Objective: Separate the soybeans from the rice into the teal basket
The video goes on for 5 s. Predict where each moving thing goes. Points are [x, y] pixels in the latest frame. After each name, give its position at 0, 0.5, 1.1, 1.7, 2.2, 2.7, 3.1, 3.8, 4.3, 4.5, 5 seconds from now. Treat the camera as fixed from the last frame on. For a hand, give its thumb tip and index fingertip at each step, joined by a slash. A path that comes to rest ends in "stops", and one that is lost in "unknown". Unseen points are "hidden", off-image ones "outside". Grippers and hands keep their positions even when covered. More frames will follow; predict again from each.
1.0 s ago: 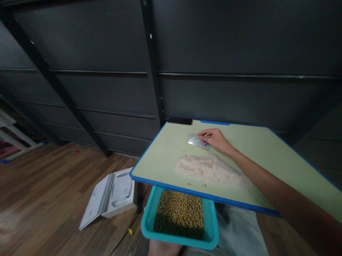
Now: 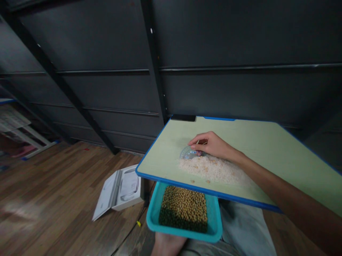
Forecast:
clear plastic protractor: [190, 153] [187, 159] [184, 167] [184, 172] [184, 175] [195, 171] [193, 176] [193, 165] [184, 152] [182, 155] [176, 163]
teal basket of soybeans: [185, 211] [185, 210] [186, 211] [189, 212] [188, 212] [190, 213] [190, 212] [190, 213] [183, 208] [181, 207] [179, 207]
right hand: [192, 148]/[189, 147] [190, 153]/[185, 153] [187, 162]/[180, 162] [186, 167]/[178, 167] [186, 169]/[179, 168] [198, 167]/[190, 165] [196, 171]/[190, 170] [194, 159]/[188, 158] [186, 147]/[181, 148] [183, 149]/[179, 150] [178, 156]/[172, 158]

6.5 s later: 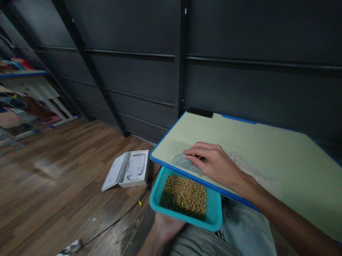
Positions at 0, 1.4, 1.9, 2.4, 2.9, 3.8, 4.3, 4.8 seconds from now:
clear plastic protractor: [186, 164] [209, 150] [207, 151] [202, 154] [203, 163] [205, 165] [204, 167] [203, 170]
teal basket of soybeans: [186, 198] [193, 203] stops
left hand: [173, 192]/[180, 179] [181, 196]/[189, 188] [180, 197]/[187, 193] [180, 195]/[189, 188] [181, 192]/[190, 184] [179, 195]/[187, 188] [178, 194]/[187, 190] [182, 193]/[186, 191]
right hand: [190, 158]/[182, 157] [215, 147]/[208, 144] [213, 149]/[207, 145] [208, 152]/[202, 149] [207, 160]/[199, 157] [209, 162]/[200, 159] [207, 163]/[200, 160] [206, 165]/[198, 163]

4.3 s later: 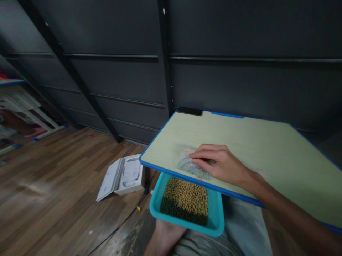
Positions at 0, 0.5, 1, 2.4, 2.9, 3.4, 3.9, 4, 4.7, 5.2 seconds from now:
clear plastic protractor: [192, 166] [192, 170] [196, 158] [189, 167] [192, 159] [192, 157] [190, 161] [190, 161] [187, 169] [202, 166]
right hand: [195, 162]/[188, 160] [194, 164]/[187, 163] [202, 153]/[194, 151] [192, 162]/[185, 159] [196, 157]/[187, 155] [197, 155]/[188, 152] [195, 159]/[185, 156] [194, 159]/[185, 157] [189, 165]/[182, 162] [208, 163]/[199, 160]

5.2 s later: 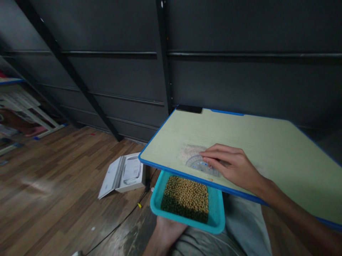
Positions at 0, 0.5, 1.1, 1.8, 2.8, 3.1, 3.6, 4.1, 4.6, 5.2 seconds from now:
clear plastic protractor: [201, 164] [194, 169] [193, 143] [188, 146] [186, 165] [190, 167] [202, 142] [198, 153] [199, 156] [199, 166]
right hand: [207, 161]/[199, 158] [199, 164]/[191, 161] [198, 139]/[191, 136] [194, 143]/[188, 140] [190, 159]/[182, 156] [192, 161]/[185, 159] [208, 139]/[202, 137] [203, 147]/[197, 145] [202, 151]/[195, 150] [199, 160]/[193, 160]

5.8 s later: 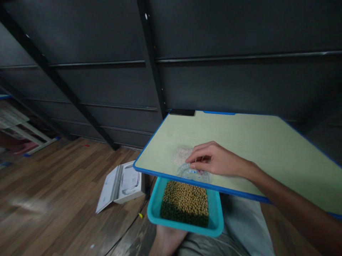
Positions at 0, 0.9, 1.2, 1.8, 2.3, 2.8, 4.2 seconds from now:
clear plastic protractor: [193, 173] [208, 134] [215, 142] [217, 176] [211, 158] [212, 137] [213, 154]
teal basket of soybeans: [186, 205] [191, 206] [202, 210] [214, 215] [212, 213] hidden hidden
left hand: [167, 200]/[174, 187] [173, 201]/[180, 191] [183, 204]/[191, 195] [193, 206]/[202, 196] [192, 205]/[199, 190] unknown
right hand: [193, 166]/[186, 166] [211, 128]/[205, 126] [215, 136]/[209, 133] [220, 171]/[209, 169] [214, 154]/[207, 153] [213, 132]/[208, 132] [215, 147]/[208, 147]

